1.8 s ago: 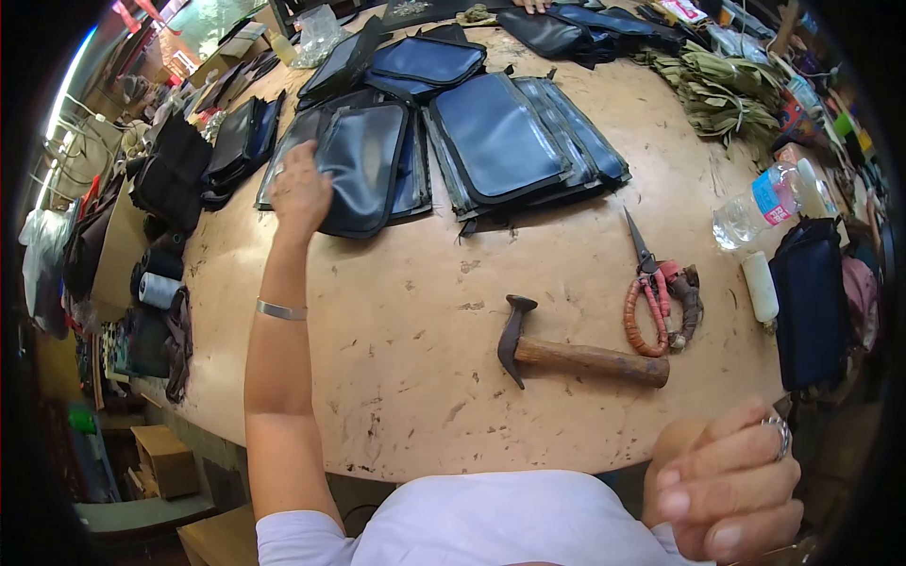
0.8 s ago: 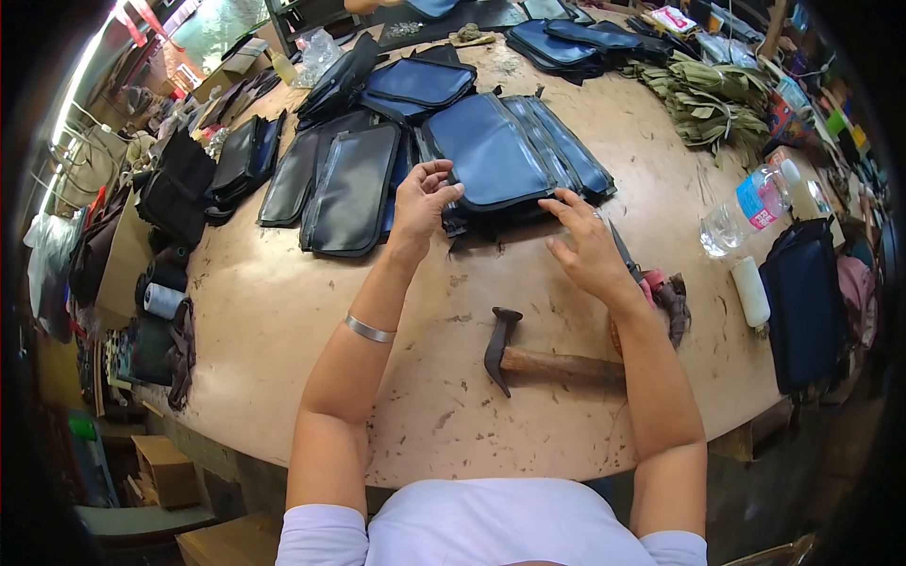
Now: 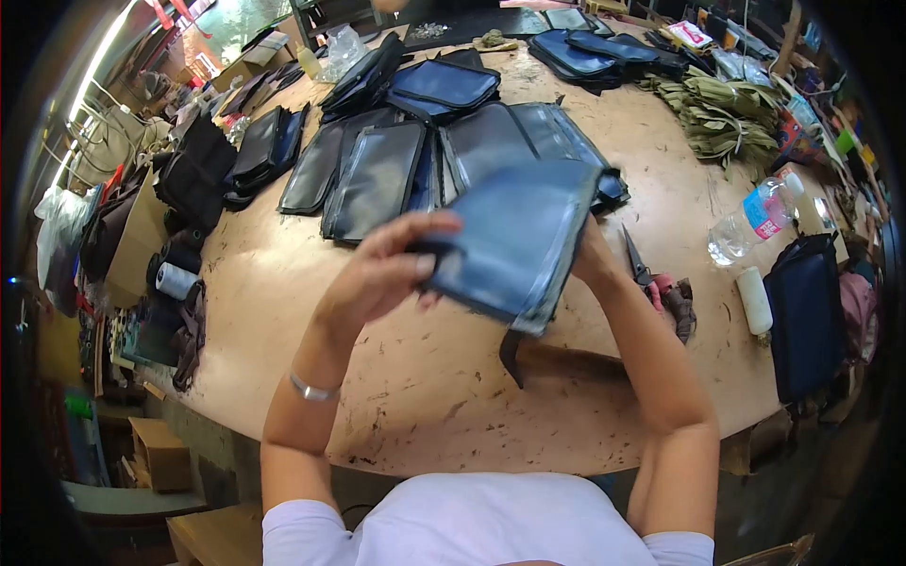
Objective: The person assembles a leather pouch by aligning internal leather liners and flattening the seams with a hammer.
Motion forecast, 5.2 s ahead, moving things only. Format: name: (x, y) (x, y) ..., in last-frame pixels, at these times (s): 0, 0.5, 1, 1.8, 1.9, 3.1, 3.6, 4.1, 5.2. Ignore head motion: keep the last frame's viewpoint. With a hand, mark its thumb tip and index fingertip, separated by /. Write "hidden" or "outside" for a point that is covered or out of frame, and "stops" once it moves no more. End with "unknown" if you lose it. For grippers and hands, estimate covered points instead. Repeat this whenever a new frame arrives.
navy leather pouch with black trim: (510, 241) (461, 315) (461, 320) (473, 349) (469, 352) (440, 443) (430, 397) (434, 392) (423, 403)
left hand: (426, 268)/(453, 223) (475, 339)/(457, 314) (477, 336)/(466, 327) (463, 378)/(464, 357) (451, 371)/(456, 349) (422, 429)/(424, 400) (453, 464)/(441, 411) (457, 433)/(436, 390) (435, 414)/(423, 397)
right hand: (536, 199)/(518, 192) (490, 303)/(475, 284) (490, 319)/(495, 284) (534, 286)/(534, 261) (528, 293)/(531, 266) (499, 422)/(474, 410) (472, 439)/(466, 399) (444, 454)/(466, 420) (448, 405)/(444, 384)

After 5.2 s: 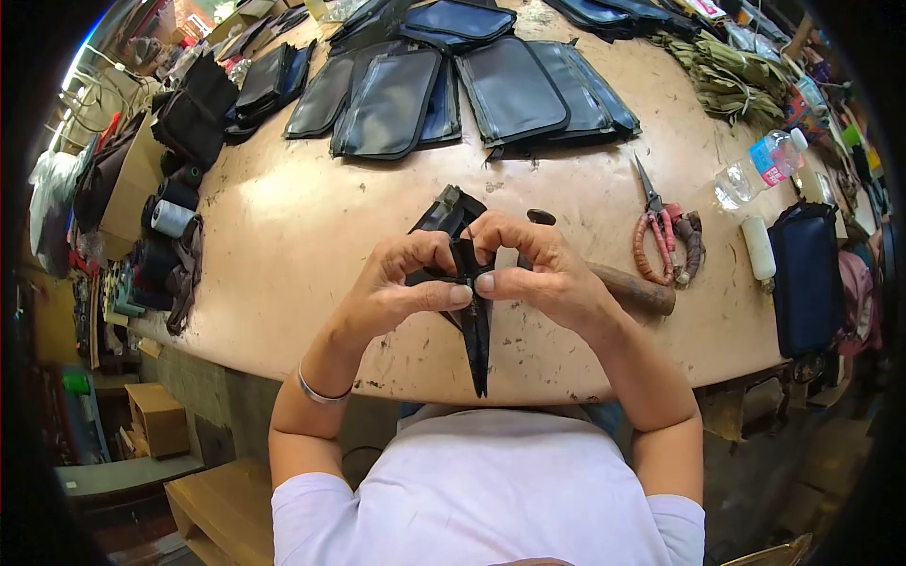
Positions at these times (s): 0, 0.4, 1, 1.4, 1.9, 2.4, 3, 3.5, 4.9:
navy leather pouch with black trim: (460, 276) (459, 275) (442, 335) (461, 356) (462, 354) (460, 351) (448, 338) (425, 253) (438, 237)
left hand: (466, 299)/(451, 285) (467, 311)/(459, 277) (397, 355)/(388, 310) (435, 377)/(430, 340) (429, 362)/(421, 343) (419, 368)/(411, 340) (404, 356)/(393, 325) (444, 299)/(449, 272) (465, 274)/(446, 258)
right hand: (481, 289)/(475, 268) (468, 282)/(472, 262) (475, 342)/(455, 303) (490, 349)/(467, 326) (486, 347)/(461, 331) (486, 356)/(467, 327) (518, 341)/(463, 302) (485, 279)/(453, 241) (480, 279)/(476, 259)

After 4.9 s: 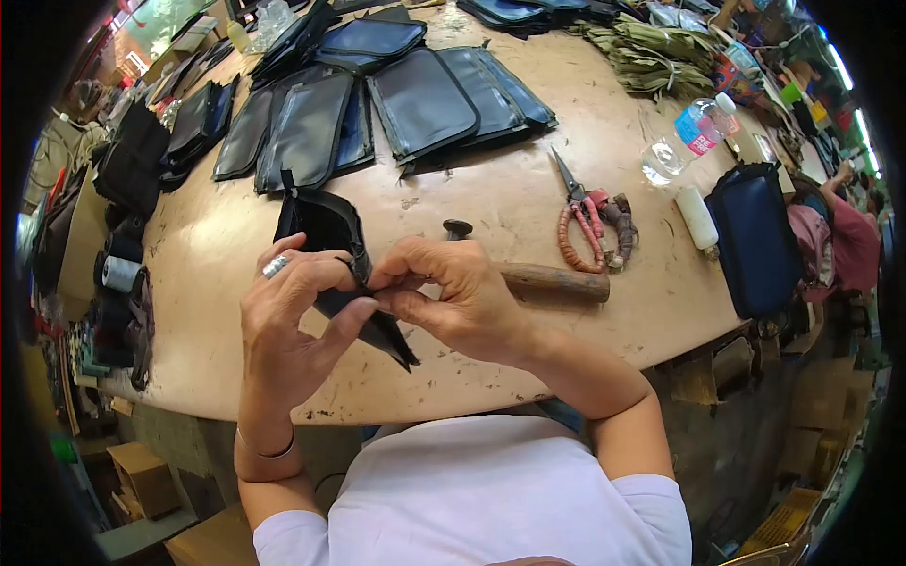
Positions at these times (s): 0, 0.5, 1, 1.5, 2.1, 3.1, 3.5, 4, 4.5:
navy leather pouch with black trim: (337, 269) (338, 268) (327, 278) (334, 314) (320, 307) (339, 325) (333, 328) (342, 325) (352, 313)
left hand: (369, 300)/(346, 288) (340, 310)/(325, 306) (338, 309)/(322, 292) (333, 284)/(307, 263) (312, 297)/(286, 266) (319, 350)/(313, 320) (317, 346)/(307, 322) (322, 343)/(318, 339) (346, 359)/(346, 364)
right hand: (383, 302)/(376, 284) (358, 300)/(366, 293) (357, 306)/(349, 287) (357, 278)/(357, 270) (324, 323)/(322, 283) (365, 339)/(350, 305) (367, 344)/(345, 307) (377, 333)/(363, 322) (360, 343)/(363, 332)

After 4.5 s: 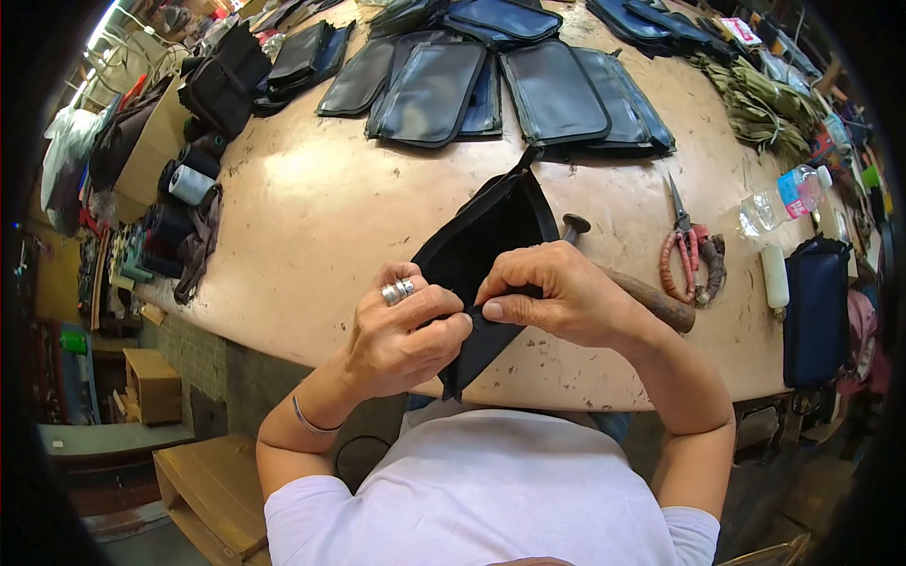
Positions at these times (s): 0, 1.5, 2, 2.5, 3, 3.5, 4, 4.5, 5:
navy leather pouch with black trim: (481, 280) (473, 284) (466, 287) (466, 290) (463, 295) (461, 299) (468, 299) (470, 300) (466, 333)
left hand: (457, 325)/(464, 331) (451, 318)/(454, 286) (444, 314)/(462, 318) (441, 317)/(456, 318) (459, 342)/(447, 333) (456, 353)/(458, 335) (459, 347)/(453, 339) (452, 339)/(456, 308) (472, 338)/(479, 333)
right hand: (484, 313)/(484, 302) (516, 306)/(516, 298) (512, 304)/(516, 297) (513, 311)/(517, 303) (509, 327)/(509, 320) (504, 336)/(503, 328) (498, 340)/(505, 332) (509, 342)/(514, 336) (519, 330)/(520, 320)

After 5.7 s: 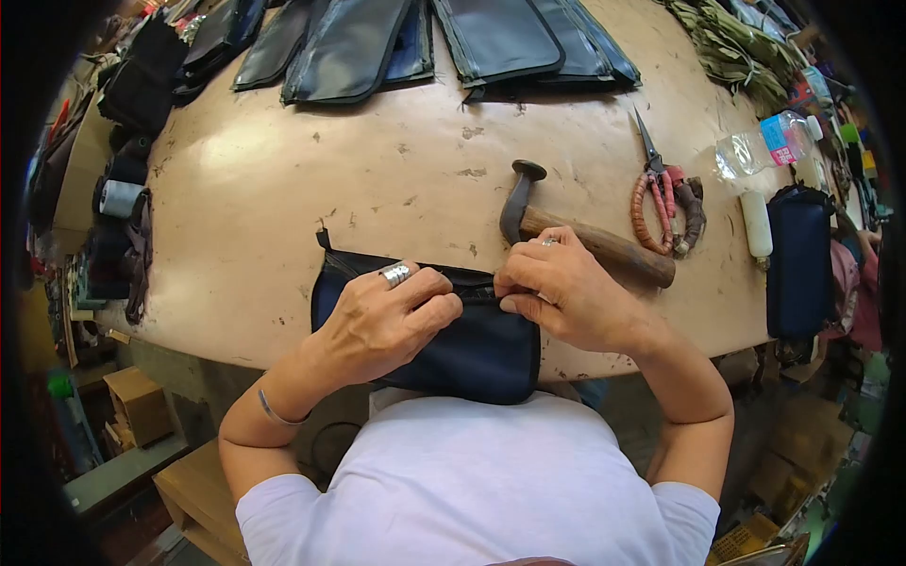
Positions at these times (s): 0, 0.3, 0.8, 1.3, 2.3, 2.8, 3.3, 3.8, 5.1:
navy leather pouch with black trim: (432, 325) (431, 326) (430, 326) (454, 331) stops
left hand: (445, 312)/(447, 310) (446, 311)/(448, 303) (439, 307)/(456, 305) (450, 307)/(464, 287) (450, 306)/(455, 282) (433, 300)/(438, 293) (437, 298)/(435, 295) (448, 304)/(440, 294) (410, 301)/(402, 299)
right hand: (509, 303)/(507, 295) (504, 300)/(504, 294) (496, 300)/(502, 289) (511, 291)/(518, 285) (495, 287)/(504, 283) (497, 291)/(505, 285) (487, 289)/(493, 279) (467, 291)/(473, 286) (453, 293)/(462, 289)

